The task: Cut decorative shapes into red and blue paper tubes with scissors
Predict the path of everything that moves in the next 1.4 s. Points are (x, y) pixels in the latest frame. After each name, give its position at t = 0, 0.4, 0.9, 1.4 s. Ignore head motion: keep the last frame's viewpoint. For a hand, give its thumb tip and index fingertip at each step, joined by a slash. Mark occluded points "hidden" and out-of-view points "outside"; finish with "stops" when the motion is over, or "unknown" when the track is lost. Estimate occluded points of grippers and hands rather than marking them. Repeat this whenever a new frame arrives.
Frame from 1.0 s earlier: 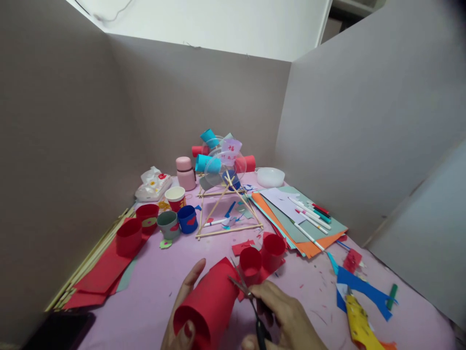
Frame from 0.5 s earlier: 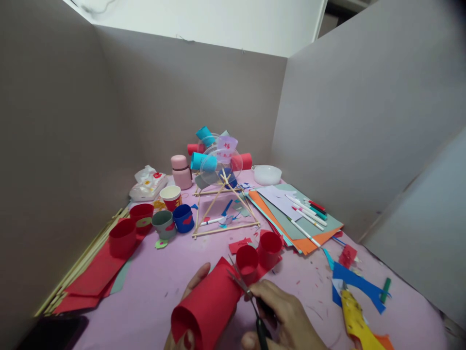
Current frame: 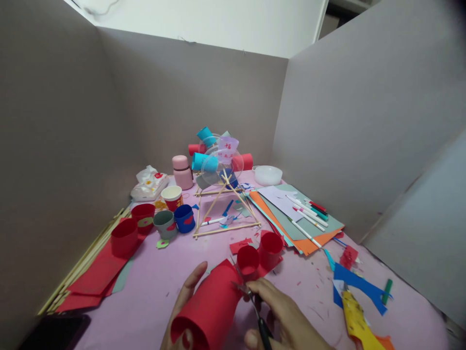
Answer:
long red paper tube: (207, 307) (197, 306) (217, 306) (221, 309)
left hand: (189, 312)/(201, 269) (175, 309)/(194, 264) (209, 317)/(212, 269) (211, 321)/(219, 272)
right hand: (244, 342)/(239, 297) (255, 329)/(243, 296) (253, 335)/(245, 298) (252, 330)/(244, 297)

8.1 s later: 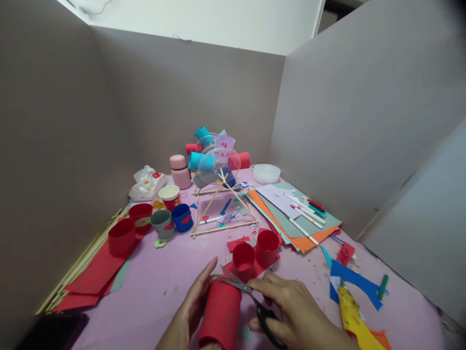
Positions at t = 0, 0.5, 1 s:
right hand: (249, 331)/(244, 298) (249, 317)/(240, 283) (249, 321)/(240, 289)

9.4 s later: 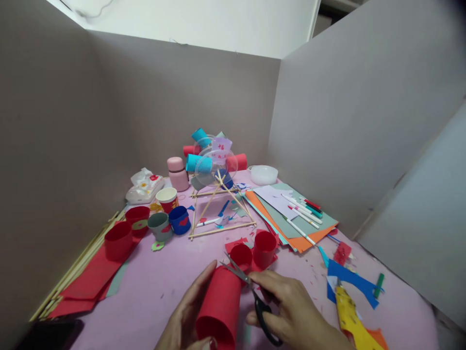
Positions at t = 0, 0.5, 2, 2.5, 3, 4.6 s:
black-handled scissors: (255, 293) (259, 283) (256, 290) (255, 295) stops
right hand: (246, 321)/(242, 290) (252, 307)/(245, 283) (248, 321)/(242, 277) (246, 329)/(241, 290) (248, 328)/(247, 302) (249, 319)/(248, 304)

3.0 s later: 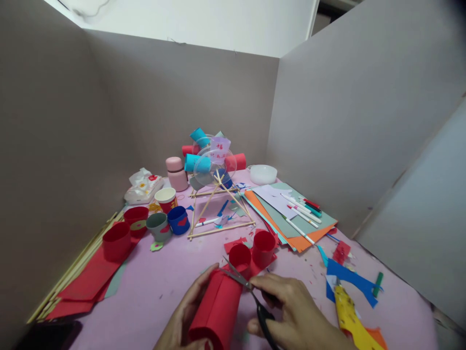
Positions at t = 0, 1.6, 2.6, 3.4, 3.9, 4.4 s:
black-handled scissors: (255, 297) (256, 294) (258, 288) (256, 295) (257, 297) (259, 299)
left hand: (205, 336)/(214, 270) (204, 335)/(209, 270) (198, 325)/(208, 268) (204, 336)/(211, 270) (202, 340)/(211, 271) (199, 318)/(204, 267)
right hand: (247, 328)/(245, 303) (247, 319)/(247, 304) (247, 313)/(242, 291) (245, 318)/(244, 297) (247, 320)/(245, 304) (254, 333)/(246, 305)

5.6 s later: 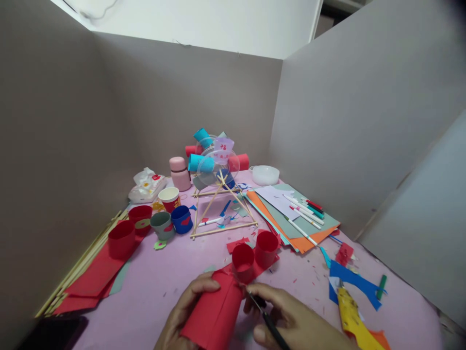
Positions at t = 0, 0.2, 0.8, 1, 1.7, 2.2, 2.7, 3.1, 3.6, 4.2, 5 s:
long red paper tube: (216, 311) hidden hidden hidden (210, 308) (209, 327) (208, 332) (213, 339) (213, 342) (214, 344) (215, 349)
black-handled scissors: (260, 310) (259, 305) (259, 301) (259, 301) (254, 295) (262, 305) (251, 314) (252, 314) (252, 318) (251, 315) (254, 321)
right hand: (253, 342)/(238, 301) (249, 334)/(243, 303) (245, 331)/(254, 318) (246, 331)/(256, 321) (261, 310)/(241, 288) (264, 323)/(239, 282) (246, 348)/(237, 305) (249, 345)/(239, 308) outside/(236, 314) (256, 335)/(236, 303) (255, 347)/(243, 322)

